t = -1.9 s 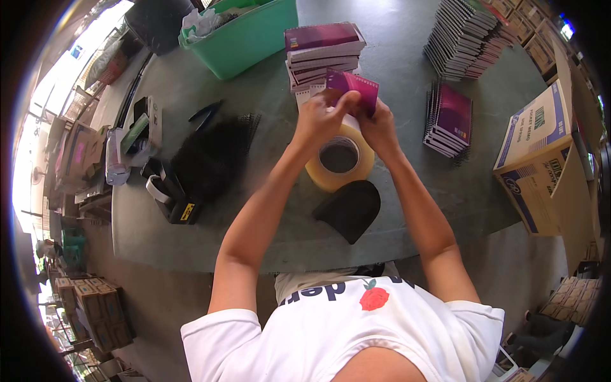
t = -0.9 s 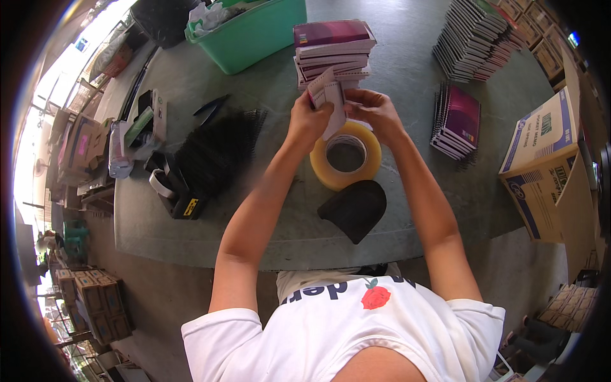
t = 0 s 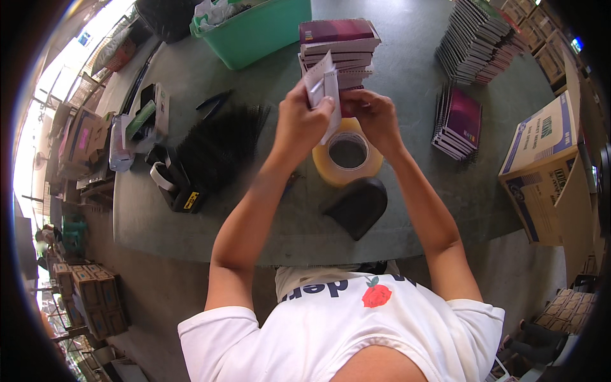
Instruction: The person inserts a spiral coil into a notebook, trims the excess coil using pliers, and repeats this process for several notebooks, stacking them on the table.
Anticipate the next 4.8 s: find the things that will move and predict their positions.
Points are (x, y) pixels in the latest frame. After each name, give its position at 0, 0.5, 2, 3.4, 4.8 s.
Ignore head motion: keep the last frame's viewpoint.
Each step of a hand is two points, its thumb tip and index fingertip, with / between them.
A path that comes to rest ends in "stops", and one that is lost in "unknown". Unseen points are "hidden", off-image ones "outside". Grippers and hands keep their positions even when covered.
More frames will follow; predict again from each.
purple notebook: (329, 95) (355, 115) (350, 123) (350, 123) (340, 120)
left hand: (329, 99)/(327, 79) (335, 114)/(334, 97) (304, 134)/(302, 124) (189, 94)/(187, 82) (355, 208)/(363, 177)
right hand: (341, 107)/(340, 99) (355, 131)/(369, 92) (340, 123)/(339, 116) (315, 121)/(328, 117) (340, 114)/(340, 107)

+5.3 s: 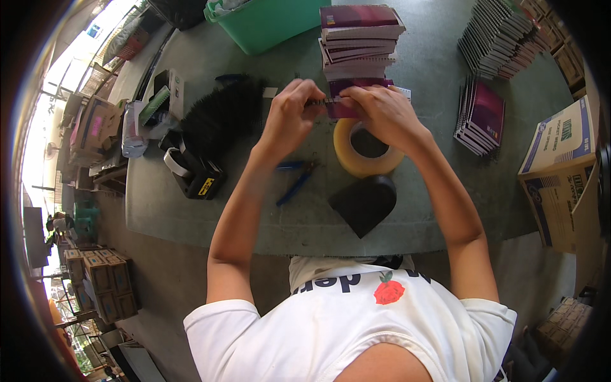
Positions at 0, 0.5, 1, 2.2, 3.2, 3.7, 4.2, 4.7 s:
purple notebook: (365, 105) (373, 118) (373, 110) (371, 102) (364, 100) (372, 103) (370, 99) (366, 100)
black curved pad: (365, 203) (365, 203) (365, 203) (365, 203) (365, 211) (329, 103) (316, 109) (297, 146)
black spiral coil: (327, 101) (329, 107) (332, 107) (312, 102) (316, 98) (319, 100) (322, 103) (325, 104)
left hand: (319, 110)/(323, 89) (328, 112)/(323, 103) (329, 113)/(324, 110) (347, 114)/(339, 101) (361, 216)/(362, 183) (322, 97)/(326, 68) (305, 98)/(299, 68) (290, 136)/(285, 109)
right hand: (354, 111)/(347, 98) (351, 112)/(347, 97) (360, 113)/(358, 102) (353, 98)/(354, 86) (357, 96)/(361, 89) (378, 103)/(381, 92) (364, 103)/(365, 87) (349, 106)/(345, 91)

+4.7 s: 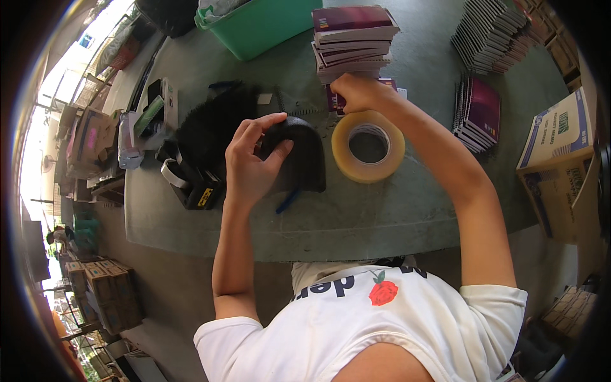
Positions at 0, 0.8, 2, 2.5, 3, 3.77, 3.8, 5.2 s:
purple notebook: (361, 102) (375, 107) (372, 116) (377, 120) (378, 123) (381, 124) (381, 124) (414, 113)
black curved pad: (295, 154) (372, 211) (322, 109) (335, 107) (351, 101) (380, 210) stops
black spiral coil: (320, 108) hidden (349, 106) (363, 112) (382, 114) (384, 119) (384, 119) (436, 120)
left hand: (287, 143)/(281, 116) (378, 201)/(388, 178) (315, 94)/(316, 75) (345, 101)/(349, 79) (354, 91)/(362, 79) (379, 130)/(380, 114) (373, 124)/(374, 108) (418, 176)/(422, 154)
right hand: (344, 108)/(340, 94) (390, 105)/(384, 93) (379, 115)/(375, 106) (384, 121)/(380, 111) (383, 129)/(377, 114) (388, 125)/(382, 107) (390, 126)/(384, 108) (417, 109)/(419, 95)

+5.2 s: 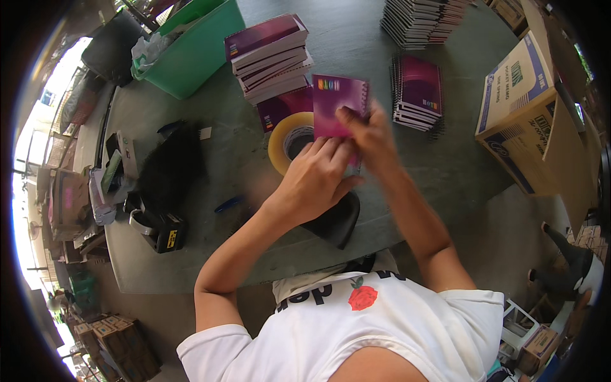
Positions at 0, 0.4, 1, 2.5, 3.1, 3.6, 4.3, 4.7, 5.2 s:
purple notebook: (339, 113) (426, 83) stops
purple notebook: (288, 105) (288, 105) (288, 105) (306, 134) (299, 135) (308, 126) (307, 129) (302, 131) (299, 126)
black curved pad: (334, 218) (334, 218) (334, 218) (334, 218) (334, 218) (334, 218) (334, 218) (334, 218) (359, 217)
blue-handled pliers: (237, 207) (247, 215) (252, 204) hidden (229, 213) stops
black spiral coil: (364, 113) (446, 85) hidden hidden hidden hidden hidden hidden hidden
black spiral coil: hidden hidden hidden hidden hidden hidden (261, 136) (260, 140) (238, 132)
left hand: (356, 175)/(354, 153) (254, 197)/(248, 182) (259, 221)/(246, 207) (286, 148)/(277, 128) (290, 149)/(279, 142) (233, 152)/(228, 129) (261, 136)/(256, 131) (258, 143)/(253, 135) (364, 206)/(370, 185)
right hand: (338, 108)/(342, 92) (434, 73)/(441, 65) outside (327, 125)/(328, 95) (309, 137)/(312, 111) (280, 131)/(281, 122) (276, 137)/(281, 131) (272, 129)/(268, 119) (305, 121)/(300, 104)

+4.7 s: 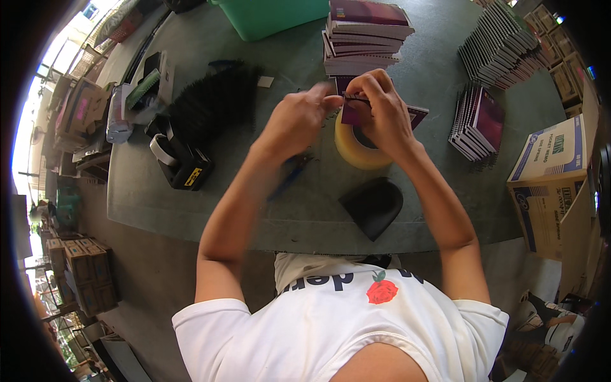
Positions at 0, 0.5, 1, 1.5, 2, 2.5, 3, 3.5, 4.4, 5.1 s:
purple notebook: (382, 115) (376, 110) (391, 118) (382, 129) (386, 129) (383, 129) (372, 128) (382, 123) (372, 121) hidden
black curved pad: (372, 205) (394, 215) (363, 140) (329, 123) (361, 154) (375, 158) (374, 197) (365, 196) stops
black spiral coil: (334, 107) (313, 91) (313, 99) (312, 108) (312, 117) (337, 111) (354, 118) (362, 113) (355, 107) hidden
left hand: (333, 109)/(329, 99) (402, 206)/(413, 189) (349, 130)/(364, 109) (329, 119)/(340, 103) (358, 139)/(370, 126) (377, 141)/(390, 128) (377, 181)/(386, 172) (393, 127)/(400, 116) (403, 136)/(409, 127) (310, 107)/(311, 103)
right hand: (354, 101)/(355, 91) (383, 107)/(383, 90) (389, 118)/(386, 107) (379, 129)/(375, 116) (381, 128)/(377, 115) (381, 136)/(374, 118) (379, 138)/(370, 121) (384, 133)/(382, 129) (393, 137)/(388, 125) (448, 111)/(448, 103)

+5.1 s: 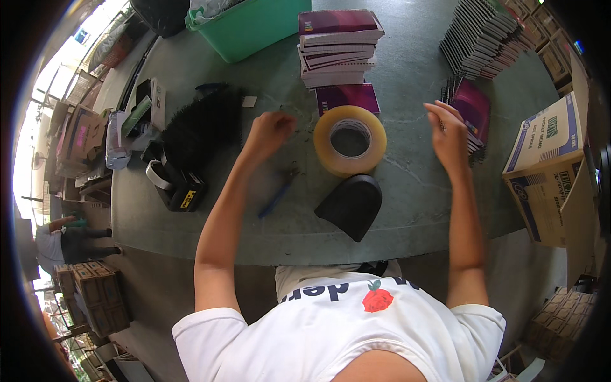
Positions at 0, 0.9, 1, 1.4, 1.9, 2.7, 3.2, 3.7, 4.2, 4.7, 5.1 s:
purple notebook: hidden (401, 96) (394, 90) (416, 84) (469, 115) (475, 112) stops
purple notebook: (347, 98) (347, 98) (347, 98) (347, 98) (347, 98) (347, 98) (351, 95) (353, 96) (362, 95) (372, 101) (373, 98)
black spiral coil: hidden (383, 91) (374, 84) (424, 97) (484, 123) hidden hidden hidden hidden hidden hidden
left hand: (292, 123)/(293, 119) (425, 131)/(418, 101) (414, 108)/(397, 85) (410, 66)/(399, 40) (456, 87)/(423, 75) (388, 88)/(378, 78) (334, 99)/(324, 97) (335, 97)/(326, 93) (345, 99)/(337, 94) (351, 87)/(350, 84) (362, 88)/(360, 89)
right hand: (429, 110)/(429, 101) (461, 100)/(464, 89) (481, 92)/(490, 82) (475, 107)/(492, 94) (497, 114)/(492, 108) (485, 113)/(481, 89) (381, 77)/(377, 89) (370, 81)/(366, 84) (368, 88)/(369, 86) (393, 112)/(393, 96) (395, 116)/(393, 98)

